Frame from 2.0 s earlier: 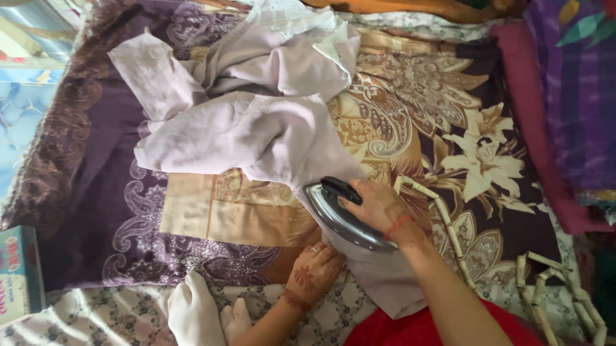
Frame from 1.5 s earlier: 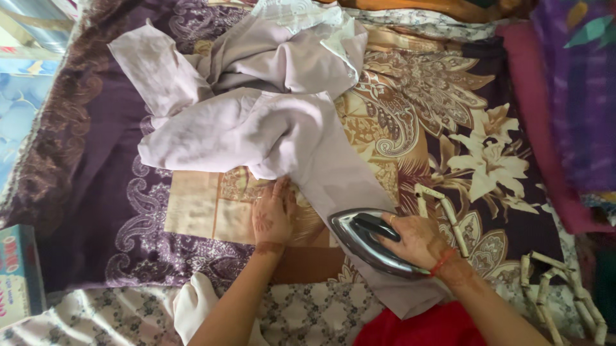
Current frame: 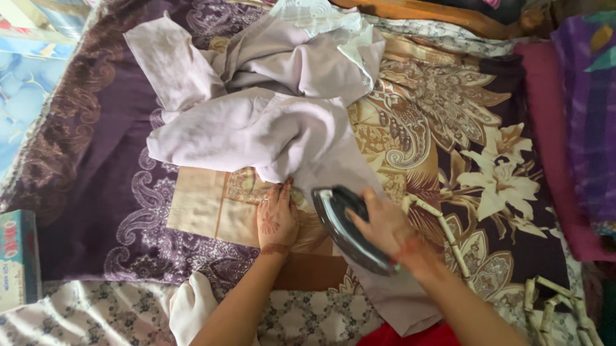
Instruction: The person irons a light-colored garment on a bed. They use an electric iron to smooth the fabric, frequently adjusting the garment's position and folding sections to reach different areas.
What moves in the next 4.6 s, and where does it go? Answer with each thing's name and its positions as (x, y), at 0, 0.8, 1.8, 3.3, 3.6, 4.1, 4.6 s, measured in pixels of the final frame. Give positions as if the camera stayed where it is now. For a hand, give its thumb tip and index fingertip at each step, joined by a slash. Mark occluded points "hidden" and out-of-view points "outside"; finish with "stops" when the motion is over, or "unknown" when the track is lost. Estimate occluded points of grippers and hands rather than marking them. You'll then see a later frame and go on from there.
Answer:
black and chrome electric iron: (350, 229) (345, 234) (343, 233) (451, 211) (455, 213) (418, 217) (363, 234)
light lilac garment: (281, 115) (281, 115) (281, 115) (282, 114) (272, 108) (266, 112) (257, 105)
left hand: (292, 203)/(288, 179) (287, 200)/(278, 177) (287, 202)/(276, 176) (327, 159)/(328, 158) (295, 120)/(300, 119) (271, 139)/(276, 138) (268, 130)/(273, 130)
right hand: (350, 211)/(364, 197) (344, 220)/(357, 204) (345, 215)/(360, 202) (468, 195)/(479, 201) (471, 196)/(484, 203) (427, 200)/(435, 204) (364, 221)/(377, 205)

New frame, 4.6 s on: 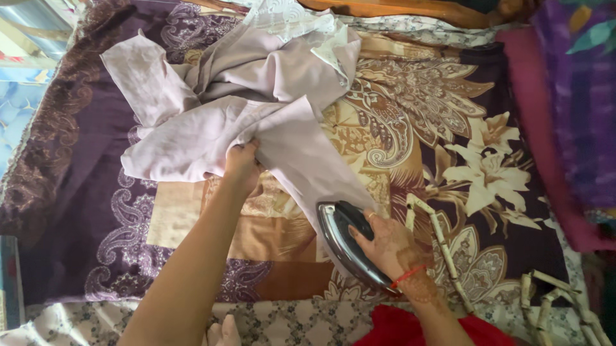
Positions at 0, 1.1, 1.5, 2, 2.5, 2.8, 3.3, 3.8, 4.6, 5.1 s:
black and chrome electric iron: (352, 242) (329, 210) (333, 225) (336, 224) (358, 228) (374, 241) (351, 184) (371, 255) (404, 224) outside
beige segmented iron cord: (448, 258) (448, 258) (448, 258) (448, 258) (448, 258) (448, 258) (448, 258) (448, 258) (599, 311) outside
left hand: (256, 142)/(262, 142) (271, 165)/(265, 157) (277, 175)/(277, 165) (300, 191)/(280, 163) (297, 192)/(275, 165) (293, 199)/(287, 172) (290, 197)/(284, 175) (286, 198)/(280, 179) (531, 267)/(521, 248) outside
right hand: (353, 229)/(366, 212) (331, 194)/(346, 189) (336, 206)/(350, 204) (346, 208)/(359, 198) (367, 198)/(384, 199) (387, 217)/(403, 219) (354, 161)/(368, 159) (367, 229)/(378, 224) (387, 214)/(400, 207) (542, 174)/(563, 174)

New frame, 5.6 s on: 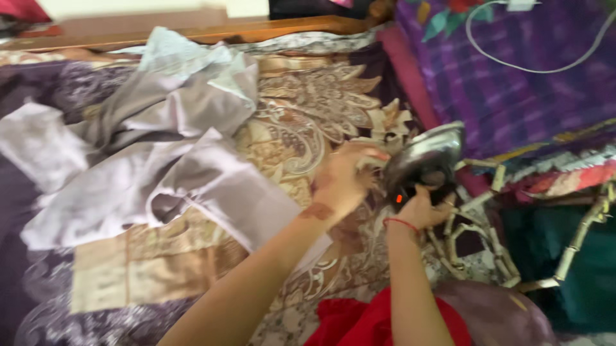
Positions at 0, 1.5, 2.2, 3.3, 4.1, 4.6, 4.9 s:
black and chrome electric iron: (424, 167) (413, 199) stops
light lilac garment: (154, 154) (175, 172) (218, 84) (226, 145) (244, 134) (233, 139) (238, 142)
beige segmented iron cord: (472, 221) (462, 244) stops
left hand: (373, 169)/(380, 159) (168, 185)/(173, 162) (162, 70)/(140, 54) (252, 202)/(246, 195) (249, 184)/(234, 165) (242, 229)/(233, 222) (255, 271)/(254, 260)
right hand: (422, 184)/(441, 184) (292, 220)/(304, 197) (395, 22)/(404, 4) (310, 209)/(308, 205) (321, 174)/(332, 168) (279, 238)/(283, 224) (314, 259)/(310, 242)

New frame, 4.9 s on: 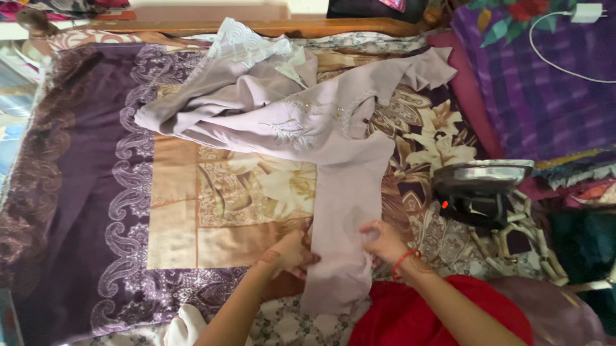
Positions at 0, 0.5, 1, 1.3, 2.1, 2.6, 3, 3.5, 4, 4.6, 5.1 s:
left hand: (313, 252)/(309, 242) (301, 252)/(305, 245) (290, 149)/(284, 128) (296, 165)/(281, 135) (325, 234)/(320, 208) (318, 258)/(317, 224) (313, 260)/(316, 222) (372, 210)/(374, 186) (382, 216)/(380, 190) (378, 217)/(379, 195) (342, 227)/(338, 206)
right hand: (367, 246)/(362, 230) (376, 244)/(376, 241) (371, 175)/(371, 156) (373, 172)/(373, 151) (364, 227)/(367, 198) (370, 250)/(363, 213) (370, 259)/(367, 214) (433, 248)/(440, 251) (438, 245)/(445, 255) (441, 239)/(453, 243) (460, 220)/(473, 214)

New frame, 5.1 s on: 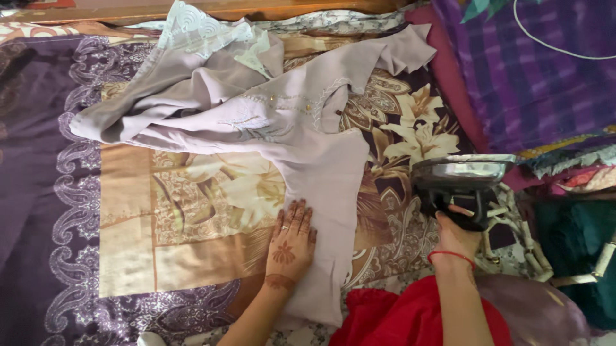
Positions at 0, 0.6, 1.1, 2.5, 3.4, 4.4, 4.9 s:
black and chrome electric iron: (460, 186) (458, 188) (459, 188) (450, 153) (315, 206) (341, 229) (348, 199)
left hand: (312, 230)/(307, 207) (310, 229)/(302, 206) (309, 230)/(301, 207) (309, 265)/(311, 251) (300, 291)/(296, 288) stops
right hand: (439, 213)/(451, 206) (442, 216)/(454, 209) (442, 216)/(453, 207) (411, 155)/(452, 149) (311, 178)/(333, 181) (352, 190)/(370, 199) (355, 160)/(374, 171)

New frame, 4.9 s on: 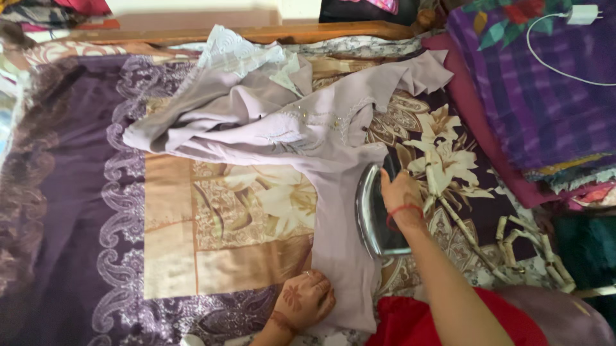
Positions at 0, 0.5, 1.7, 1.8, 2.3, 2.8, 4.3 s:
black and chrome electric iron: (379, 207) (374, 227) (341, 254) (342, 259) (346, 215) (353, 236) (345, 266)
left hand: (333, 295)/(328, 291) (332, 296)/(328, 291) (328, 294)/(325, 289) (329, 295)/(325, 289) (327, 292)/(325, 287) (327, 295)/(325, 286) (277, 213)/(282, 224)
right hand: (382, 171)/(398, 181) (380, 190)/(396, 201) (334, 241)/(345, 233) (332, 250)/(343, 230) (333, 200)/(345, 190) (346, 220)/(359, 215) (334, 269)/(333, 257)

